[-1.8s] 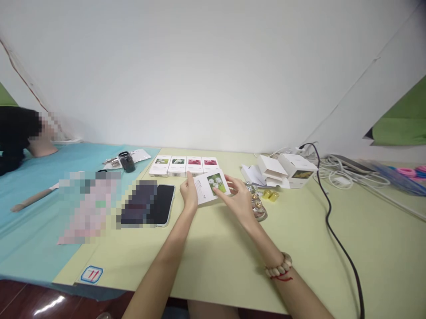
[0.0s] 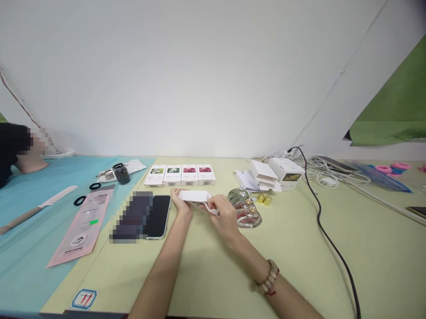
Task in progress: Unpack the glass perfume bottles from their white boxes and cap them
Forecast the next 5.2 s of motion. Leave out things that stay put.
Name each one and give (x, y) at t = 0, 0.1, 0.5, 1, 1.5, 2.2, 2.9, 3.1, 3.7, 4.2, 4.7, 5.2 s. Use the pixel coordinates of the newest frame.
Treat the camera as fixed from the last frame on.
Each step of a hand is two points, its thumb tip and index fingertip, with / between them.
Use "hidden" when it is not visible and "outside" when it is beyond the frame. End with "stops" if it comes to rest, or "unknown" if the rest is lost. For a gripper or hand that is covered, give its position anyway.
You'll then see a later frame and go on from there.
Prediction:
white perfume box with green and white flower picture: (194, 198) (200, 197) (199, 206) (202, 206) (202, 195) (203, 197) (209, 199) (212, 198) (210, 201) (207, 199) (208, 204) (206, 206)
right hand: (209, 205)/(210, 210) (215, 203)/(214, 209) (213, 204)/(212, 211) (218, 205)/(205, 198) (210, 203)/(209, 200) (211, 203)/(208, 199) (212, 198)/(210, 198) (213, 196)/(212, 197) (212, 199)/(212, 199) (211, 202)/(214, 208) (210, 210)/(219, 228) (209, 215)/(207, 218)

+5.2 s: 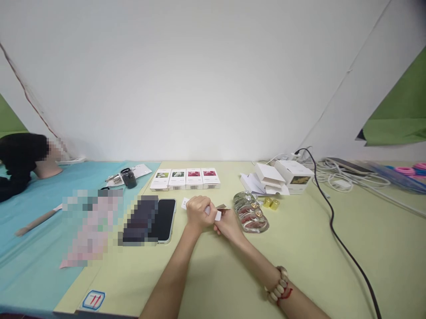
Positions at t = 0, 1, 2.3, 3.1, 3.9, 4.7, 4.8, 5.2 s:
white perfume box with green and white flower picture: (210, 210) (216, 201) (190, 193) (196, 199) stops
small clear bottle cap: hidden hidden (218, 194) (218, 199) (229, 190) (265, 190) (280, 185) (296, 199)
left hand: (210, 205)/(208, 212) (220, 223)/(213, 190) (205, 199)/(205, 180) (219, 215)/(222, 208) (219, 214)/(222, 205) (217, 193)/(215, 193) (217, 191)/(214, 192) (225, 197)/(221, 196)
right hand: (213, 219)/(212, 222) (219, 208)/(218, 207) (219, 201)/(217, 197) (217, 202)/(216, 195) (231, 193)/(230, 185) (257, 189)/(264, 180) (273, 184)/(278, 176) (293, 201)/(298, 194)

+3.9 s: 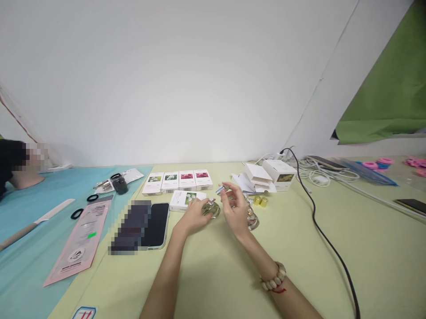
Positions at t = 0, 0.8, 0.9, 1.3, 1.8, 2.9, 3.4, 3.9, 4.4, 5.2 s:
round pale green glass perfume bottle: (211, 209) (212, 212) (212, 212) (212, 212) (212, 212) (213, 209) (213, 209) (215, 210) (220, 224) (255, 231)
small clear bottle cap: (220, 191) (254, 189) (267, 183) (282, 196) hidden (260, 192) (261, 190) (261, 188) (262, 187) (269, 187)
left hand: (212, 214)/(214, 205) (210, 194)/(207, 194) (209, 193)/(207, 193) (217, 197)/(213, 196) (257, 237)/(256, 231) (220, 211)/(210, 195) (216, 212)/(212, 197) (217, 215)/(214, 199) (226, 236)/(218, 222) (250, 240)/(250, 227)
right hand: (222, 193)/(221, 186) (246, 188)/(252, 179) (260, 183)/(265, 175) (279, 197)/(284, 191) (271, 197)/(276, 185) (253, 193)/(253, 191) unknown

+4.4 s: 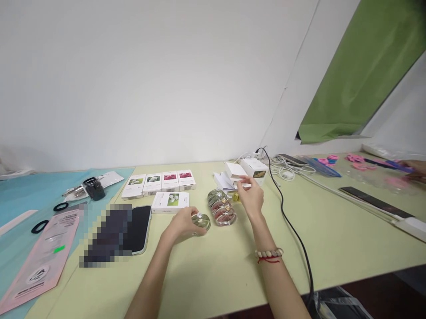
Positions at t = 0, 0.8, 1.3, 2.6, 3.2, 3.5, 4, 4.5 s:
white perfume box with green and white flower picture: (170, 202) (170, 202) (173, 202) (146, 213) (154, 220) (159, 223) (156, 222) (156, 225)
round pale green glass perfume bottle: (201, 222) (233, 225) (228, 230) stops
small clear bottle cap: (238, 183) (244, 184) (245, 184) (247, 202) stops
left hand: (207, 232)/(200, 220) (228, 234)/(228, 222) (189, 214)/(180, 199) (194, 198)/(171, 187) (186, 200)/(165, 191) (185, 201)/(170, 192) (186, 205)/(168, 193) (187, 206)/(167, 193)
right hand: (241, 183)/(241, 179) (240, 181)/(239, 178) (241, 181)/(241, 177) (181, 198)/(178, 195) (181, 210)/(178, 208) (182, 207)/(181, 208) (183, 219)/(180, 216) (179, 219)/(179, 215)

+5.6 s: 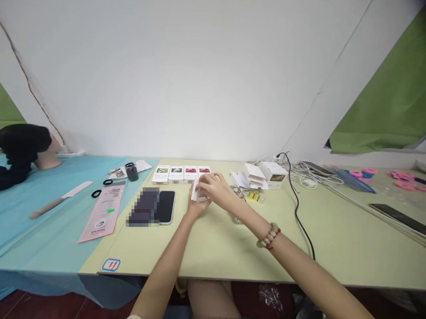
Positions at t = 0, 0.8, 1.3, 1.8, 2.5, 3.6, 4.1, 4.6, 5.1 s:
white perfume box with green and white flower picture: (198, 190) (195, 183) (201, 184) (201, 184) (196, 171) (217, 171) stops
white cardboard box insert: (201, 187) (245, 158) (251, 163) (257, 168) stops
left hand: (204, 193)/(201, 189) (201, 192)/(191, 178) (206, 191)/(200, 180) (191, 181)/(194, 180) (190, 181)/(197, 179) (200, 185)/(205, 187) (200, 185)/(204, 186) (205, 189)/(208, 190) (202, 188)/(206, 190)
right hand: (202, 189)/(198, 189) (259, 154)/(262, 151) unknown

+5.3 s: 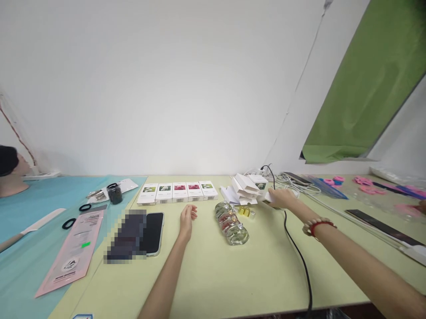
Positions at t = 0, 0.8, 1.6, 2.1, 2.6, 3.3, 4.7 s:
white perfume box with dark yellow flower picture: (270, 196) (205, 195) (189, 202) (195, 204) (192, 205) (194, 209) (197, 207)
left hand: (192, 207)/(196, 209) (183, 208)/(185, 202) (200, 212)/(181, 196) unknown
right hand: (271, 203)/(272, 196) (206, 191)/(210, 187) (191, 206)/(191, 197) (195, 207)/(198, 197) (186, 207)/(190, 208) (196, 200)/(191, 196) (198, 206)/(197, 201)

